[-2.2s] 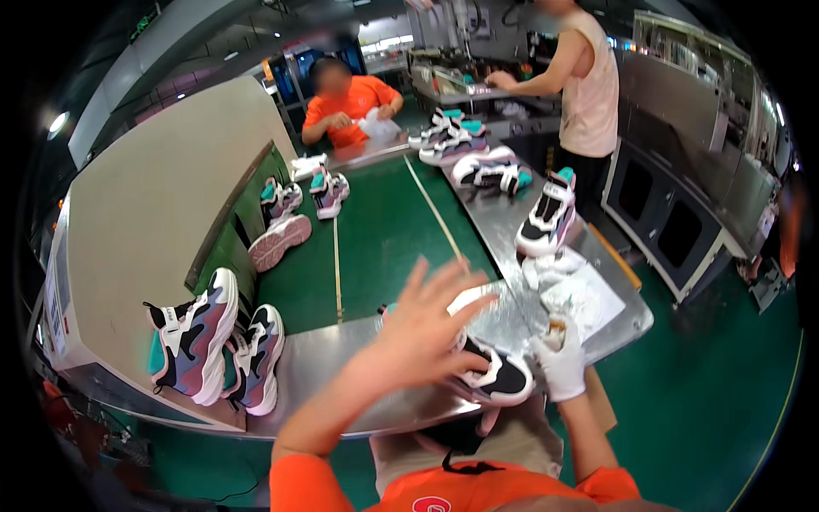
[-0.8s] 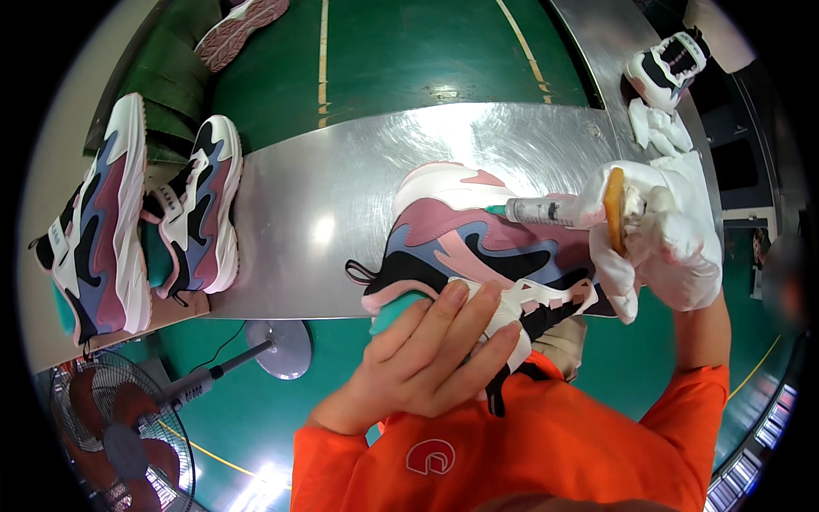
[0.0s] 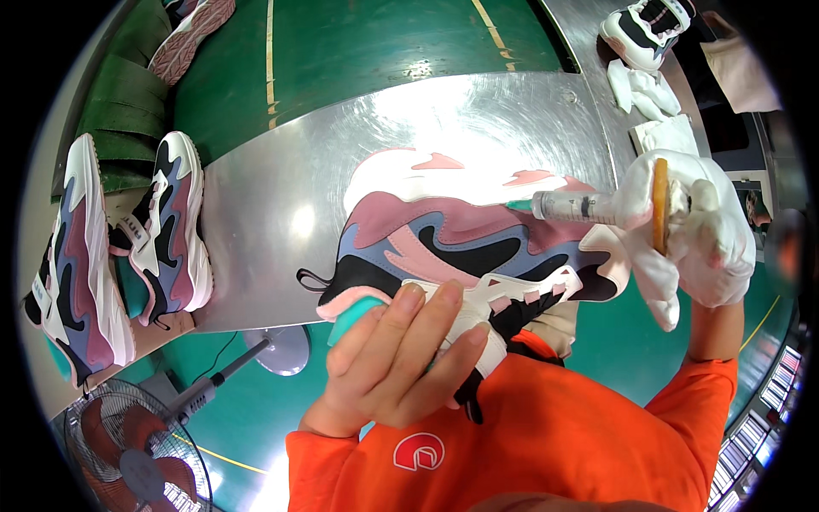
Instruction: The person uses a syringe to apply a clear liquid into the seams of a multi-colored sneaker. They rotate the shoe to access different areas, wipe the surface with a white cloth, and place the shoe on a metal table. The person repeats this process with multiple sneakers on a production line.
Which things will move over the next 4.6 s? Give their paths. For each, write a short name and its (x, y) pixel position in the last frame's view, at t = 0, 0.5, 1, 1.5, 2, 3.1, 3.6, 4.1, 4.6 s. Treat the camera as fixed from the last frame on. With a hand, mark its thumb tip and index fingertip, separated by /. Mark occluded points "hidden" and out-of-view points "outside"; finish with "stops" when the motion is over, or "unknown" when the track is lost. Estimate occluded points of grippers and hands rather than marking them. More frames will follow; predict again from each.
multi-colored sneaker: (467, 250) (474, 248) (479, 249) (487, 243) (491, 244) (485, 239) (499, 250) (499, 255) (488, 256)
syringe with white cloth: (586, 207) (625, 214) (645, 217) (664, 235) (702, 210) (647, 109) (644, 62) (644, 108) (709, 163)
left hand: (452, 336)/(470, 323) (443, 328)/(466, 315) (442, 316)/(461, 312) (447, 319)/(456, 310) (455, 331)/(461, 314) (464, 316)/(464, 290) (449, 324)/(472, 299) (459, 333)/(469, 305) (447, 338)/(457, 326)
right hand: (726, 259)/(629, 218) (742, 256)/(661, 218) (735, 259)/(670, 221) (740, 272)/(677, 243) (744, 284)/(703, 233) (634, 164)/(626, 100) (621, 141)/(629, 96) (630, 180)/(638, 135) (695, 221)/(676, 137)

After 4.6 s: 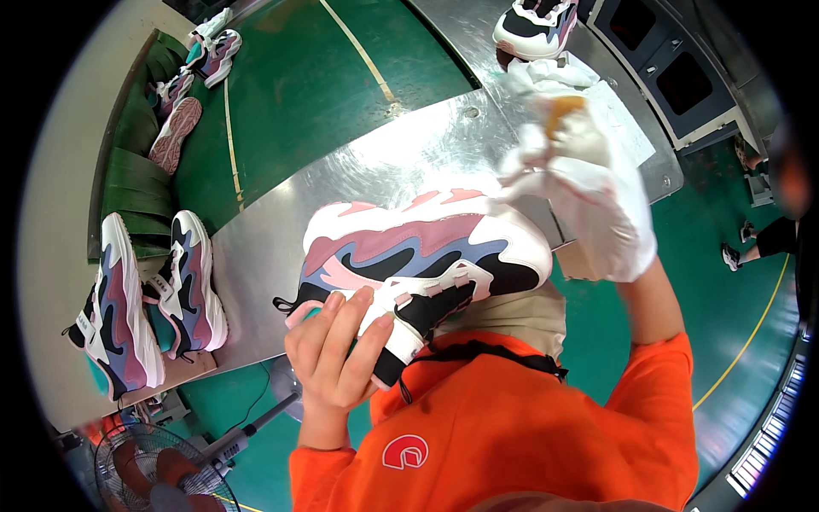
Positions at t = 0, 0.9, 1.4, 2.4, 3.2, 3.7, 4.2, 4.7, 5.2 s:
multi-colored sneaker: (416, 262) (431, 247) (431, 245) (432, 257) (436, 256) (445, 227) (446, 193) (437, 183) (437, 181)
syringe with white cloth: (558, 109) (602, 214) (570, 217) (590, 239) (591, 255) (572, 254) (541, 251) (538, 242) (551, 236)
left hand: (387, 330)/(386, 316) (394, 320)/(389, 298) (394, 318)/(386, 297) (427, 337)/(389, 322) (429, 340)/(397, 312) (421, 296)/(382, 245) (402, 235)/(365, 174) (391, 191)/(355, 143) (395, 195)/(361, 142)
right hand: (553, 166)/(527, 104) (679, 261)/(626, 233) (645, 262)/(595, 235) (663, 290)/(602, 259) (622, 331)/(597, 279) (565, 351)/(573, 284) (531, 346)/(535, 288) (522, 336)/(527, 281) (539, 322)/(549, 267)

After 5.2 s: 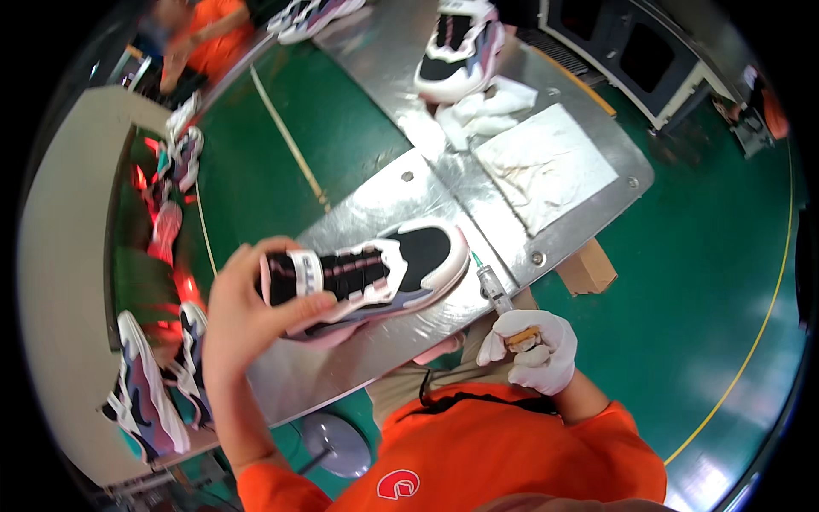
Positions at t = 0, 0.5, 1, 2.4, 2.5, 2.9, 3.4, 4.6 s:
multi-colored sneaker: (365, 275) (358, 296) (273, 372) (289, 350) (300, 340) (326, 336) (353, 341) (360, 337)
syringe with white cloth: (498, 296) (515, 222) (517, 226) (307, 263) (310, 258) (337, 266) (397, 280) (473, 332)
left hand: (326, 300)/(292, 256) (437, 276)/(448, 237) (195, 345)/(186, 239) (196, 309)/(201, 246) (197, 299)/(203, 241) (212, 285)/(225, 246) (226, 279)/(244, 245) (228, 279)/(247, 253)
right hand: (500, 382)/(498, 329) (486, 273)/(508, 228) (509, 261)/(509, 237) (426, 289)/(382, 262) (413, 279)/(381, 263) (412, 283)/(388, 280) (491, 292)/(446, 288) (579, 370)/(515, 342)

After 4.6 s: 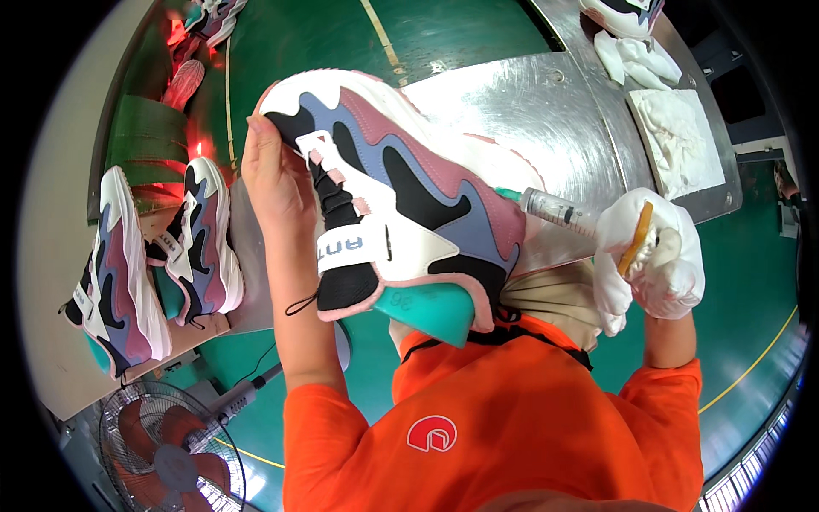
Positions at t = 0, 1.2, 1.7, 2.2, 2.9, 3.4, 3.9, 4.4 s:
multi-colored sneaker: (397, 205) (345, 197) (371, 214) (363, 225) (379, 233) (404, 241) (420, 243) (433, 233)
syringe with white cloth: (566, 214) (558, 200) (545, 192) (546, 199) (548, 205) (548, 209) (529, 231) (597, 189)
left hand: (256, 115)/(284, 92) (272, 177)/(259, 160) (315, 257)/(334, 231) (306, 305)/(321, 293) (342, 333)/(362, 318) (395, 357)/(402, 332) (408, 360)/(413, 336) (452, 254)/(404, 193)
right hand: (672, 283)/(600, 240) (610, 295)/(580, 225) (578, 296)/(571, 222) (575, 303)/(561, 230) (564, 295)/(549, 233) (575, 279)/(542, 232) (541, 326)/(532, 262) (581, 279)/(603, 209)

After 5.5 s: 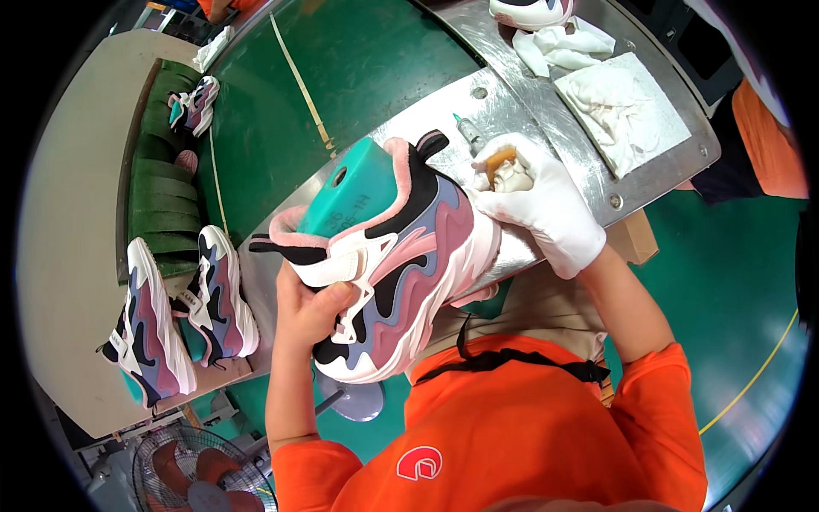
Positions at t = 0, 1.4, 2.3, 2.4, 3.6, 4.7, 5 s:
multi-colored sneaker: (390, 262) (387, 258) (391, 262) (391, 261) (271, 113) (262, 114) (262, 114)
syringe with white cloth: (476, 143) (535, 244) (510, 246) (510, 245) (609, 141) (586, 129) (590, 128)
multi-colored sneaker: hidden hidden hidden hidden outside (325, 181) (326, 210)
left hand: (344, 283)/(331, 228) (344, 278)/(331, 229) (356, 287)/(336, 230) (356, 286)/(338, 230) (251, 83)/(205, 77) (344, 216)/(301, 197) (350, 231)/(310, 228)
right hand: (478, 202)/(476, 166) (576, 337)/(551, 269) (537, 336)/(522, 277) (545, 334)/(522, 279) (565, 191)/(591, 151) (546, 174)/(567, 144) (552, 167)/(573, 135)

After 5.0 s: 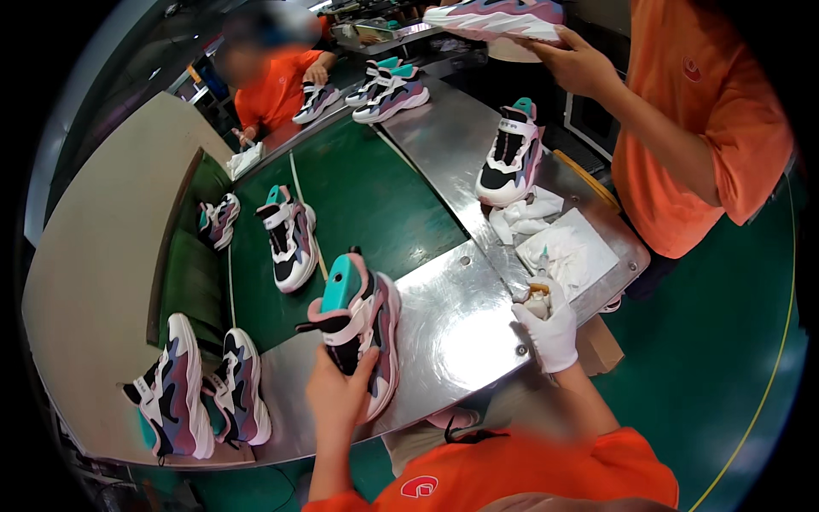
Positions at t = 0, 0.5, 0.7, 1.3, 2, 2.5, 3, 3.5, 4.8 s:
syringe with white cloth: (541, 276) (543, 279) (548, 278) (548, 276) (392, 327) (376, 335) (364, 334) (372, 333) (447, 308)
multi-colored sneaker: (361, 335) (414, 337) (413, 340) (401, 322) (373, 369) (370, 370) (374, 372) (376, 369) (400, 364)
left hand: (375, 352)/(339, 347) (402, 360)/(370, 325) (386, 340)/(405, 309) (359, 330)/(385, 303) (397, 417)/(404, 413) (403, 419)/(406, 415) (399, 422)/(406, 417) (397, 419)/(405, 413) (384, 418)/(392, 411)
right hand: (515, 308)/(530, 283) (521, 307)/(534, 281) (522, 307)/(536, 280) (535, 309)/(540, 276) (448, 307)/(433, 327) (409, 309)/(400, 324) (386, 318)/(386, 327) (396, 317)/(397, 328) (489, 275)/(478, 297)

